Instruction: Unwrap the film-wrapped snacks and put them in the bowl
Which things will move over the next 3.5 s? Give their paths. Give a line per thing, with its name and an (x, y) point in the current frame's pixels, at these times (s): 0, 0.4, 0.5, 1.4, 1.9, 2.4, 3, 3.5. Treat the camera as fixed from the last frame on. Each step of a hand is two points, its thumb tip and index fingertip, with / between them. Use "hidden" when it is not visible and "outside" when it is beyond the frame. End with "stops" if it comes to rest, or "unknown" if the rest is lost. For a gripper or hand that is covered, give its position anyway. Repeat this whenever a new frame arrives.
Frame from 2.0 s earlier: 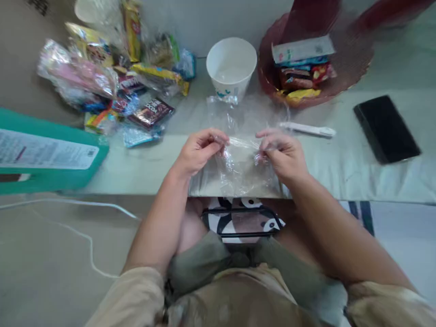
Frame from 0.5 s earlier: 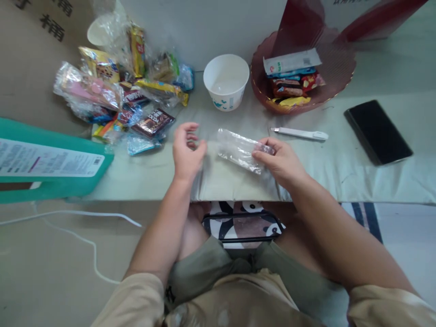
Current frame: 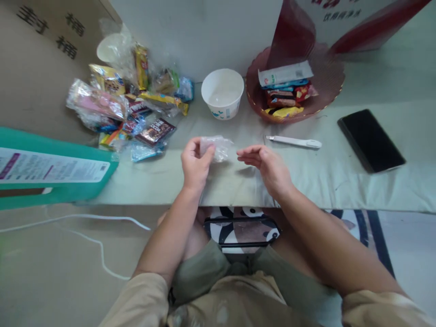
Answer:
clear plastic film: (218, 149) (219, 132) (219, 129) (221, 94) stops
bundle of yellow snack bars: (163, 102) (163, 102) (163, 102) (162, 91) (220, 135) (238, 146) (242, 162) (232, 148)
right hand: (254, 149)/(243, 156) (243, 154)/(236, 163) (242, 155)/(235, 165) (230, 164)/(226, 175) (233, 180)/(233, 151) (238, 160)/(247, 164) (242, 167)/(236, 146) (243, 160)/(247, 148)

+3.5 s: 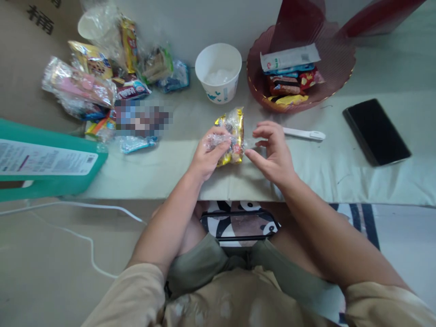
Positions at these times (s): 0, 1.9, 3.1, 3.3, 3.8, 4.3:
bundle of yellow snack bars: (230, 138) (220, 129) (234, 143) (237, 148) (238, 150) (238, 155)
white utility knife: (301, 134) (239, 144) (271, 132) (280, 139) stops
left hand: (234, 142)/(230, 140) (232, 134)/(218, 118) (225, 137)/(210, 130) (231, 140)/(217, 123) (232, 135)/(225, 125) (213, 150)/(202, 154)
right hand: (242, 151)/(246, 138) (235, 144)/(231, 147) (276, 137)/(275, 129) (251, 150)/(251, 129) (262, 175)/(246, 178) (282, 146)/(274, 139)

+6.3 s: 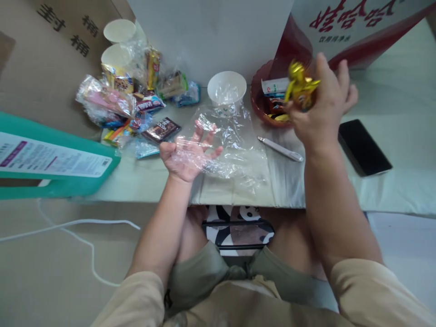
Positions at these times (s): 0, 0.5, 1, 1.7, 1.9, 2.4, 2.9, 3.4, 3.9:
bundle of yellow snack bars: (300, 88) (292, 111) stops
clear plastic film: (225, 145) (224, 142) (224, 144) (232, 170) (236, 172) (235, 169) (242, 170) (235, 172) (234, 166)
left hand: (176, 132)/(192, 149) (191, 131)/(190, 141) (189, 148)/(181, 145) (173, 142)/(171, 147) (222, 157)/(212, 144) unknown
right hand: (289, 97)/(321, 54) (237, 177)/(236, 175) (267, 161)/(264, 154) (268, 189)/(280, 191) (264, 210)/(270, 217) (272, 207)/(275, 212) (273, 193)/(260, 178) (268, 185)/(270, 188) (275, 183)/(276, 175)

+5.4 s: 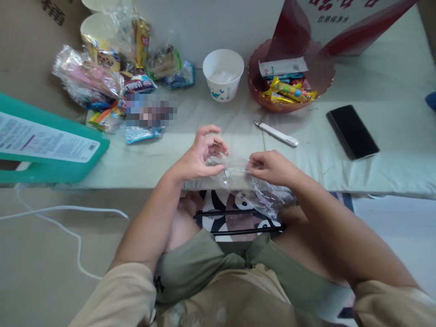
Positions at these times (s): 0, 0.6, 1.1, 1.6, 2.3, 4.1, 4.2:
clear plastic film: (245, 180) (249, 152) (254, 166) (245, 158) (227, 163) (219, 72) (219, 72)
left hand: (223, 167)/(219, 131) (241, 152)/(244, 145) (229, 152)/(234, 154) (235, 149)/(229, 134) (208, 149)/(209, 153) (168, 59)/(175, 58) (151, 67)/(156, 63)
right hand: (248, 172)/(249, 169) (260, 156)/(255, 150) (269, 152)/(262, 150) (255, 153)/(270, 127) (245, 156)/(243, 162) (237, 125)/(237, 127) (236, 126)/(236, 128)

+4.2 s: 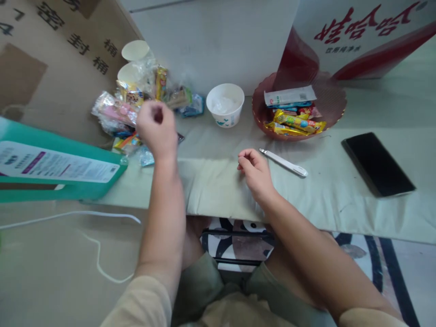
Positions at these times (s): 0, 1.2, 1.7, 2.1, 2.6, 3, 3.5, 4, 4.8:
white utility knife: (283, 163) (283, 163) (270, 156) (250, 162) (235, 173) (265, 157) (276, 163) stops
dark brown snack packets: (179, 138) (236, 155) (225, 153) (227, 148) (214, 137) (223, 163) (228, 172) (221, 168) (225, 164)
clear plastic film: hidden hidden hidden hidden hidden hidden (211, 156) (198, 159) (203, 169)
left hand: (163, 107)/(167, 105) (223, 160)/(229, 154) (228, 159)/(221, 147) (227, 159)/(217, 138) (215, 146)/(195, 128) (223, 166)/(212, 146) (206, 156)/(202, 153) unknown
right hand: (238, 157)/(239, 158) (248, 158)/(252, 142) (265, 163)/(263, 151) (249, 161)/(247, 163) (232, 174)/(238, 184) (267, 159)/(268, 157) (247, 177)/(242, 180) (240, 179)/(239, 173) (228, 180)/(220, 170)

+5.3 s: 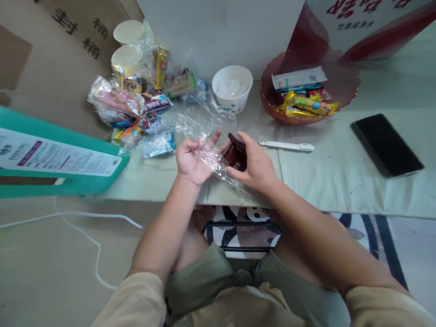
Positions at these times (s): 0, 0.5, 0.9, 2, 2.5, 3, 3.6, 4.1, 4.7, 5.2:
dark brown snack packets: (236, 153) (246, 142) (273, 138) (319, 86) stops
clear plastic film: (208, 145) (212, 147) (216, 151) (228, 155) (275, 167) (258, 152) (266, 168) (255, 143) (249, 159) (249, 175)
left hand: (205, 135)/(221, 142) (194, 131)/(200, 141) (188, 130)/(194, 141) (173, 125)/(188, 132) (220, 181)/(224, 171) (211, 120)/(207, 133) (212, 161)/(201, 130) (218, 135)/(214, 135) (209, 146)/(208, 143) (215, 152)/(212, 144)
right hand: (229, 167)/(232, 134) (245, 151)/(246, 131) (272, 145)/(278, 121) (259, 198)/(262, 203) (308, 182)/(309, 184) (304, 168)/(307, 166) (339, 169)/(335, 185) (302, 138)/(303, 141) (289, 154)/(296, 150) (290, 159)/(290, 160)

